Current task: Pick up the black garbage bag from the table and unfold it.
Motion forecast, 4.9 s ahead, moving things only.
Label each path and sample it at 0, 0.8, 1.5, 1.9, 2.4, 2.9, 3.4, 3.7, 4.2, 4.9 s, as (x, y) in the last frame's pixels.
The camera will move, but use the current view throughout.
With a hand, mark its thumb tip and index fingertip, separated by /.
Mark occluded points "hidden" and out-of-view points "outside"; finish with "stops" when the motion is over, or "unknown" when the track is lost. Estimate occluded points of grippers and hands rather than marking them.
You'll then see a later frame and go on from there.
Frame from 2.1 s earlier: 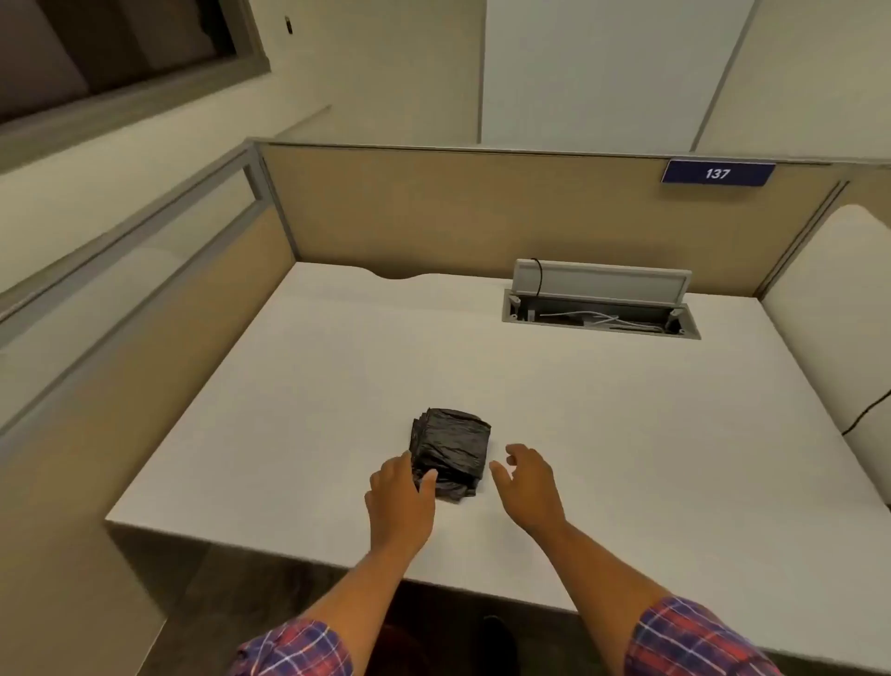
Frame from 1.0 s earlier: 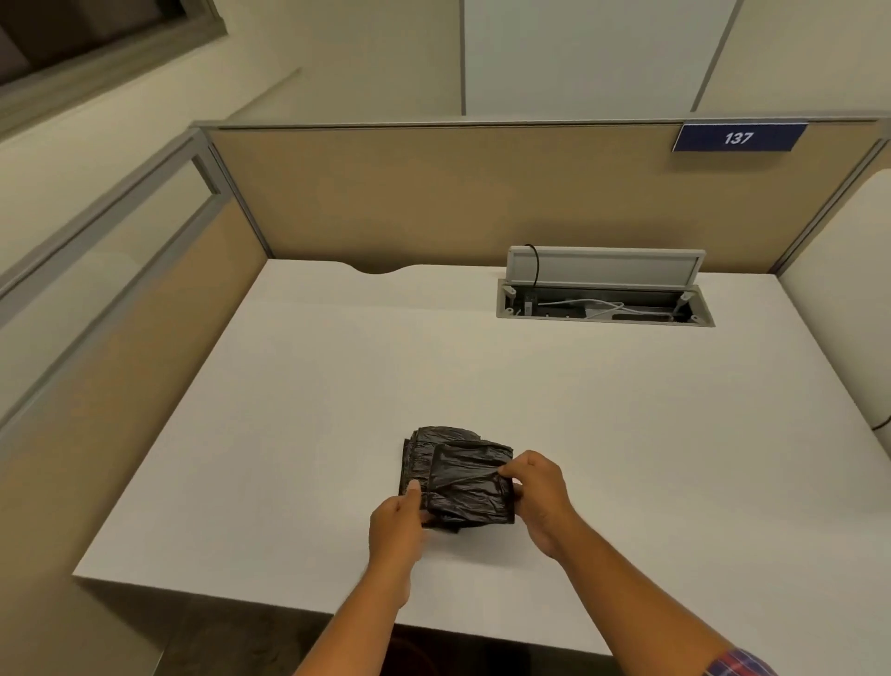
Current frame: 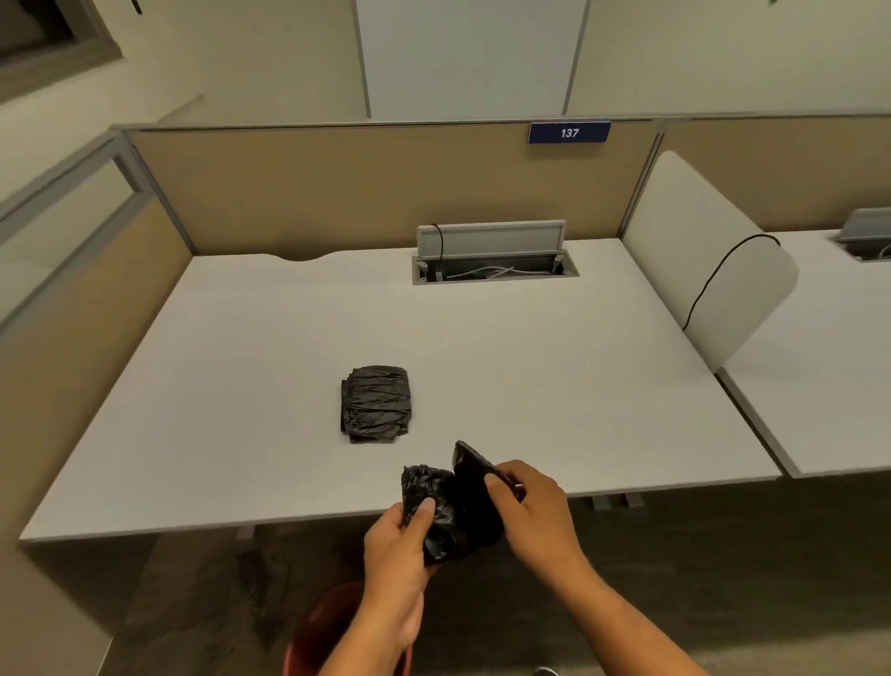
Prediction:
black garbage bag: (454, 507) (559, 520) (598, 555) (632, 541) (611, 522) (609, 490) (641, 553) (637, 568) (599, 544) (631, 597)
left hand: (430, 502)/(438, 494) (537, 514)/(549, 508) (510, 546)/(531, 554) (592, 509)/(601, 516) (547, 492)/(562, 505) (545, 491)/(563, 505) (573, 506)/(564, 498) (548, 526)/(556, 519) (471, 544)/(494, 529) (503, 530)/(518, 504)
right hand: (495, 473)/(487, 484) (559, 533)/(559, 495) (645, 487)/(638, 501) (636, 488)/(630, 504) (635, 491)/(642, 517) (615, 494)/(658, 416) (574, 469)/(566, 468) (595, 463)/(581, 466) (662, 468)/(658, 470) (591, 497)/(561, 499)

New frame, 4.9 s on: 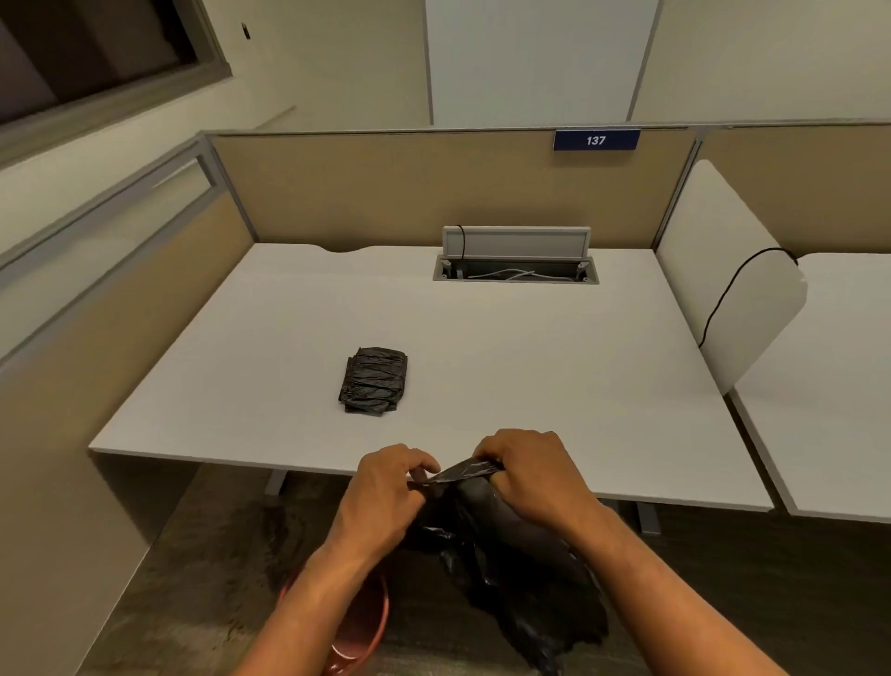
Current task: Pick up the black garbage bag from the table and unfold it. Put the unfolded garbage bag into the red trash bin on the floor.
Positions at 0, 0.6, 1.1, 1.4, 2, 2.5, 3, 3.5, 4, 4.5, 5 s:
black garbage bag: (512, 560) (441, 590) (396, 663) (335, 643) (267, 625) (302, 632) (326, 605) (325, 586) (329, 595) (335, 600) (343, 610)
left hand: (421, 487)/(439, 467) (309, 557)/(328, 536) (329, 570)/(324, 540) (249, 613)/(251, 604) (168, 661)/(190, 621) (229, 642)/(232, 622) (253, 615)/(261, 605) (275, 599)/(275, 605) (274, 611)/(274, 621) (296, 666)/(279, 656) outside
right hand: (490, 464)/(474, 467) (508, 483)/(493, 481) (355, 533)/(346, 537) (340, 519)/(324, 516) (360, 546)/(347, 546) (366, 568)/(362, 559) (360, 530)/(360, 536) (368, 533)/(368, 540) (375, 558)/(379, 556) (396, 584)/(391, 576) (403, 623)/(401, 616)

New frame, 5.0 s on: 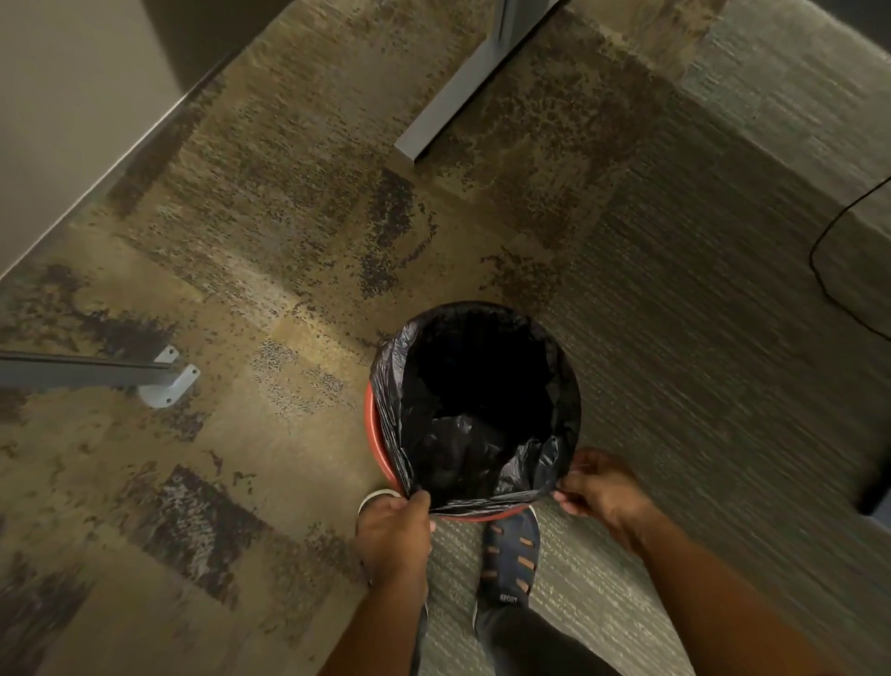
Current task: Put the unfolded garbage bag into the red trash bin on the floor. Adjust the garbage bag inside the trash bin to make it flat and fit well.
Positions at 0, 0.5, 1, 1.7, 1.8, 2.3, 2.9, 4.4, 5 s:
black garbage bag: (475, 407) (477, 408) (460, 407) (456, 425) (454, 419) (451, 418) (462, 430) (467, 417) (465, 414)
left hand: (421, 498)/(420, 513) (410, 514)/(401, 504) (364, 478)/(370, 453) (343, 422)/(353, 411) (344, 416)/(355, 406) (353, 392)/(357, 380) (363, 465)/(383, 466) (366, 463)/(347, 439) (363, 463)/(346, 436)
right hand: (562, 489)/(561, 475) (549, 502)/(544, 477) (541, 398)/(541, 396) (398, 333)/(403, 329) (391, 320)/(400, 323) (416, 315)/(427, 319) (466, 317)/(474, 330) (415, 445)/(435, 439) (404, 444)/(440, 392)

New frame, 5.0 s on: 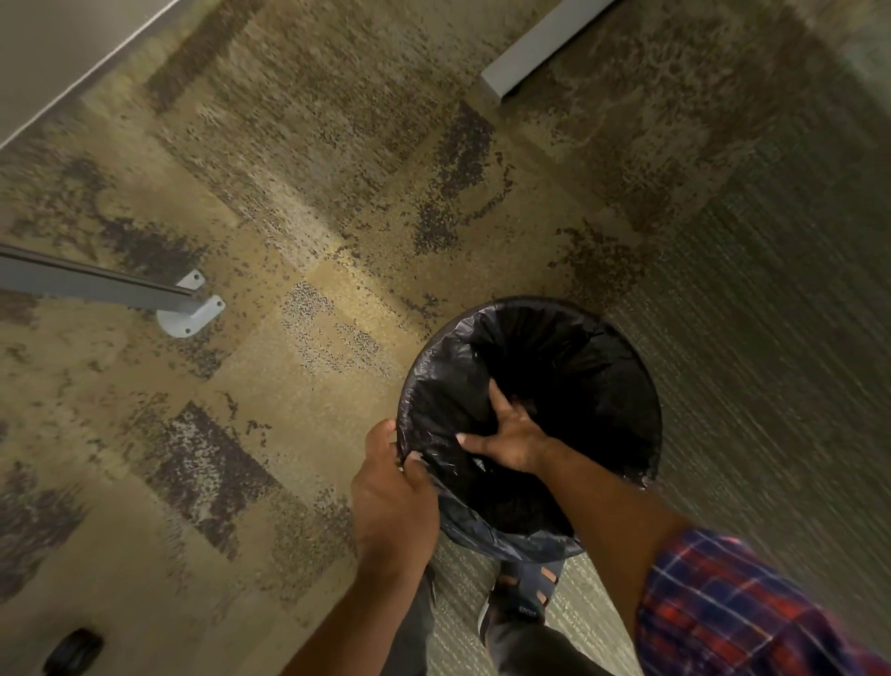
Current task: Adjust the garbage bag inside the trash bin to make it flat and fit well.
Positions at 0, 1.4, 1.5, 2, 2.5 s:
black garbage bag: (529, 415) (472, 378) (451, 354) (371, 259) (372, 243)
red trash bin: (529, 425) (471, 381) (451, 356) (370, 260) (372, 244)
left hand: (407, 455)/(390, 418) (359, 423)/(360, 420) (335, 396)/(338, 398) (268, 302)/(275, 299) (281, 290)/(231, 254)
right hand: (450, 435)/(492, 379) (593, 386)/(595, 366) (568, 354)/(570, 334) (465, 236)/(473, 248) (475, 261)/(531, 191)

